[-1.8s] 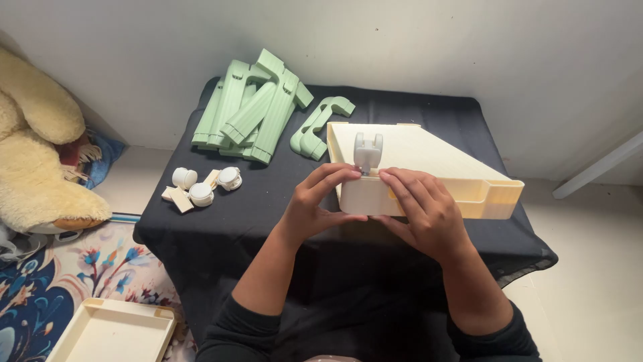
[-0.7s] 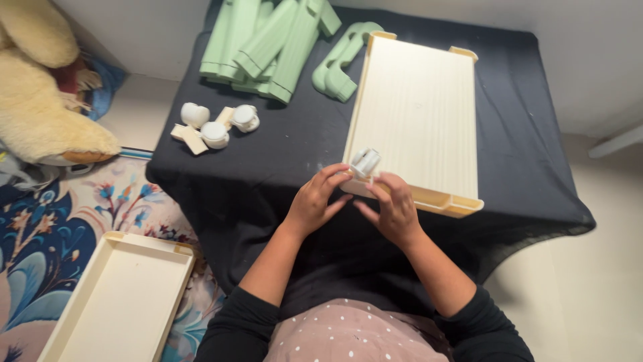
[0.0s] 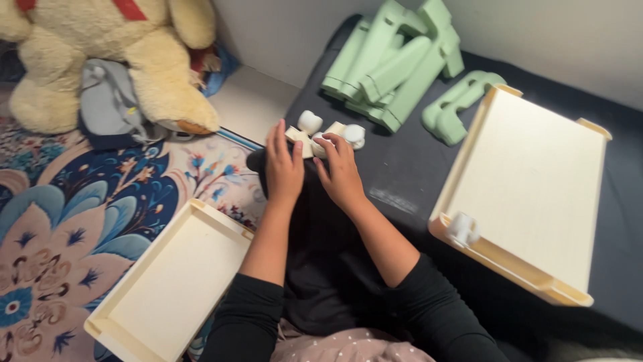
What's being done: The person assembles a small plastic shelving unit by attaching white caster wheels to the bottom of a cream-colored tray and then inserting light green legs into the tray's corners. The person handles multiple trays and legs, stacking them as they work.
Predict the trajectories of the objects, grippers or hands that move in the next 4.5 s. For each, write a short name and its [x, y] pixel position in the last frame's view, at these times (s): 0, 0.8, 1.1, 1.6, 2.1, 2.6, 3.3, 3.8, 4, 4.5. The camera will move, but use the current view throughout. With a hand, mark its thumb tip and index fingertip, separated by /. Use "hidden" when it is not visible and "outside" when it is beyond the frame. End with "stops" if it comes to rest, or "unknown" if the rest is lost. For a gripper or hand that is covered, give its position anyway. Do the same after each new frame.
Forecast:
cream plastic tray: [527, 191] [527, 191] [527, 191] [527, 191] [527, 191] [533, 180] [580, 187] [585, 178] [581, 174] [564, 165]
white caster wheel: [462, 229] [462, 229] [462, 229] [462, 229] [462, 229] [459, 210] [578, 156] [561, 141] [547, 135] [517, 120]
white caster wheel: [318, 146] [358, 172] [506, 236] [642, 284] [613, 274] [609, 281] outside outside outside outside
left hand: [300, 142]/[281, 119] [351, 205]/[362, 192] [448, 242]/[449, 220] [554, 280]/[567, 272] [538, 277]/[551, 269] [504, 278]/[531, 258] [574, 281]/outside [595, 274]/outside [591, 268]/outside [576, 272]/outside
right hand: [314, 162]/[316, 138] [367, 194]/[364, 176] [458, 255]/[472, 244] [579, 294]/[583, 283] [565, 290]/[567, 282] [565, 296]/[568, 289] outside outside outside [613, 269]/outside

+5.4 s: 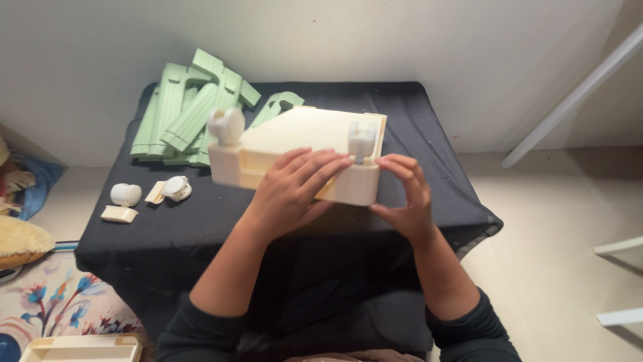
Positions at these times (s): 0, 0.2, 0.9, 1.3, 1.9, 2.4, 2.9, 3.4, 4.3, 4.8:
cream plastic tray: [301, 143] [291, 153] [295, 164] [306, 175] [323, 166] [326, 170] [326, 170] [326, 170] [326, 170] [320, 171]
white caster wheel: [225, 126] [192, 161] [163, 166] [212, 154] [230, 153] stops
white caster wheel: [362, 141] [310, 155] [261, 178] [275, 220] [280, 220] [269, 221] stops
white caster wheel: [176, 188] [176, 188] [176, 188] [176, 188] [176, 188] [176, 188] [176, 188] [186, 194] [301, 229] [447, 176]
left hand: [333, 200]/[346, 158] [318, 215]/[305, 174] [282, 237]/[267, 199] [268, 253]/[269, 230] [274, 241]/[270, 220] [212, 222]/[203, 210] [198, 205]/[182, 175] [196, 206]/[183, 189] [288, 223]/[294, 209] [361, 217]/[356, 187]
right hand: [363, 197]/[380, 161] [328, 208]/[339, 171] [282, 235]/[293, 199] [277, 258]/[288, 241] [287, 251]/[291, 237] [240, 276]/[246, 262] [199, 211]/[194, 182] [202, 220]/[194, 189] [293, 239]/[305, 208] [450, 178]/[440, 170]

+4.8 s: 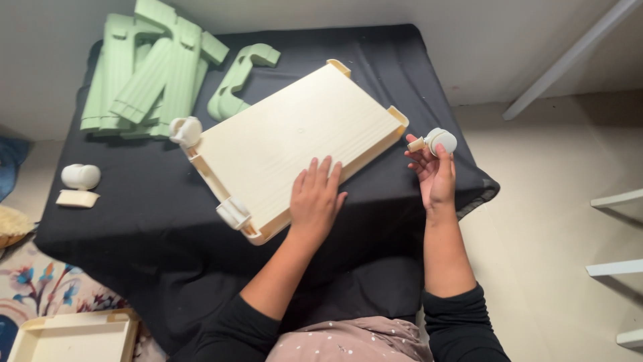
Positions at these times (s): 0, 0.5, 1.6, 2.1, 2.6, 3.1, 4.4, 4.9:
cream plastic tray: [296, 146] [299, 145] [293, 152] [298, 153] [355, 131] [366, 150] [327, 138] [331, 139]
white caster wheel: [185, 132] [185, 132] [179, 126] [179, 121] [262, 48] [323, 53] [318, 47] [321, 44]
white caster wheel: [233, 212] [233, 212] [203, 214] [208, 214] [229, 136] [260, 103] [229, 80] [233, 73]
white caster wheel: [438, 143] [439, 119] [426, 122] [420, 123] [498, 169] [457, 210] [363, 203] [382, 200]
left hand: [345, 194]/[338, 162] [318, 192]/[332, 169] [307, 227]/[314, 215] [251, 227]/[206, 210] [270, 161]/[243, 126] [298, 133]/[272, 89] [328, 231]/[320, 202] [326, 234]/[322, 208]
right hand: [441, 145]/[430, 136] [441, 126]/[429, 113] [435, 122]/[413, 118] [431, 122]/[402, 123] [505, 176]/[495, 159] [458, 219]/[457, 202] [356, 198]/[370, 184] [376, 197]/[375, 188]

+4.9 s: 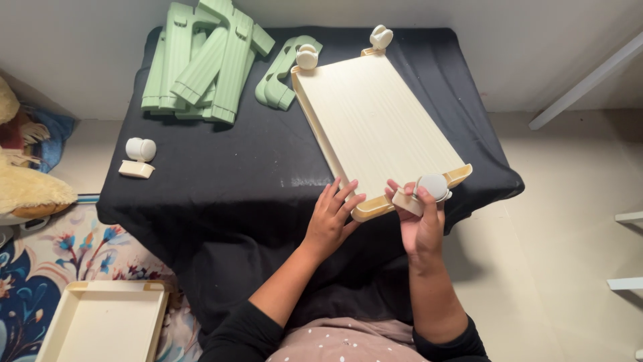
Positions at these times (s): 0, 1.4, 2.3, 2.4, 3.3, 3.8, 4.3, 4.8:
cream plastic tray: [377, 131] [366, 132] [372, 122] [373, 122] [373, 127] [371, 123] [363, 120] [357, 117]
white caster wheel: [381, 38] [358, 55] [361, 57] [362, 56] [364, 59] [361, 54] [388, 42] [395, 38]
white caster wheel: [306, 57] [279, 68] [281, 65] [282, 64] [283, 67] [281, 64] [310, 37] [318, 33]
white caster wheel: [430, 189] [341, 83] [311, 119] [310, 119] [326, 126] [328, 130] [324, 152] [320, 162]
left hand: [362, 222]/[364, 195] [334, 207]/[308, 149] [331, 203]/[303, 140] [331, 202]/[302, 142] [337, 203]/[314, 157] [337, 204]/[319, 161] [316, 200]/[308, 165] [311, 197]/[307, 171]
right hand: [419, 188]/[416, 180] [354, 119]/[360, 60] [345, 150]/[338, 141] [345, 163]/[339, 141] [352, 192]/[353, 149] [351, 196]/[354, 155] [334, 193]/[339, 174] [327, 192]/[330, 177]

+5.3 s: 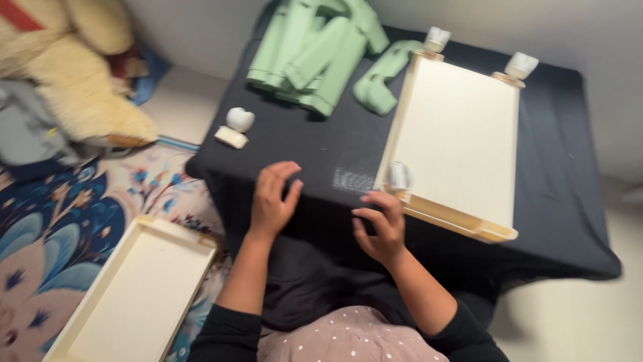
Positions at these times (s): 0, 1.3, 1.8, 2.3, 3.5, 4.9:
cream plastic tray: [457, 146] [457, 146] [457, 146] [457, 146] [451, 143] [472, 163]
white caster wheel: [520, 66] [520, 66] [520, 66] [520, 66] [531, 67] [548, 102]
white caster wheel: [436, 40] [436, 40] [436, 40] [436, 40] [438, 39] [449, 65]
white caster wheel: [398, 178] [398, 178] [398, 178] [398, 178] [375, 172] [395, 137]
white caster wheel: [238, 122] [253, 134] [386, 195] [509, 218] [490, 199] [565, 196]
left hand: [300, 184]/[295, 167] [260, 156]/[243, 130] [372, 212]/[373, 181] [471, 229]/[496, 202] [438, 235]/[434, 222] [467, 242]/[482, 221]
right hand: [355, 216]/[358, 209] [260, 153]/[257, 144] [379, 210]/[376, 189] [501, 232]/[500, 221] [496, 224]/[493, 216] [556, 233]/[552, 221]

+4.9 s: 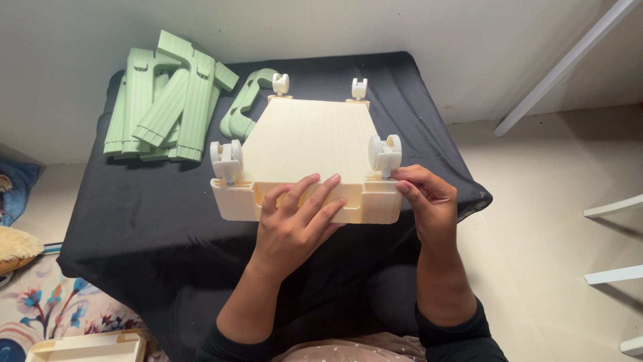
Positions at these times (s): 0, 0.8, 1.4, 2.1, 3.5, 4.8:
cream plastic tray: [309, 156] [313, 142] [307, 139] [304, 141] [286, 173] [298, 162]
white caster wheel: [359, 88] [358, 86] [360, 87] [364, 85] [342, 70] [403, 83]
white caster wheel: [227, 160] [230, 131] [226, 126] [224, 126] [158, 224] [137, 138]
white caster wheel: [385, 155] [391, 129] [384, 129] [380, 140] [263, 219] hidden
left hand: [341, 221]/[339, 199] [349, 198]/[347, 156] [358, 195]/[366, 144] [351, 201]/[362, 158] [294, 257]/[263, 232] [185, 235]/[193, 208]
right hand: [401, 185]/[395, 177] [391, 192]/[414, 146] [381, 195]/[400, 150] [375, 202]/[394, 162] [347, 211]/[379, 173] [393, 175]/[396, 153]

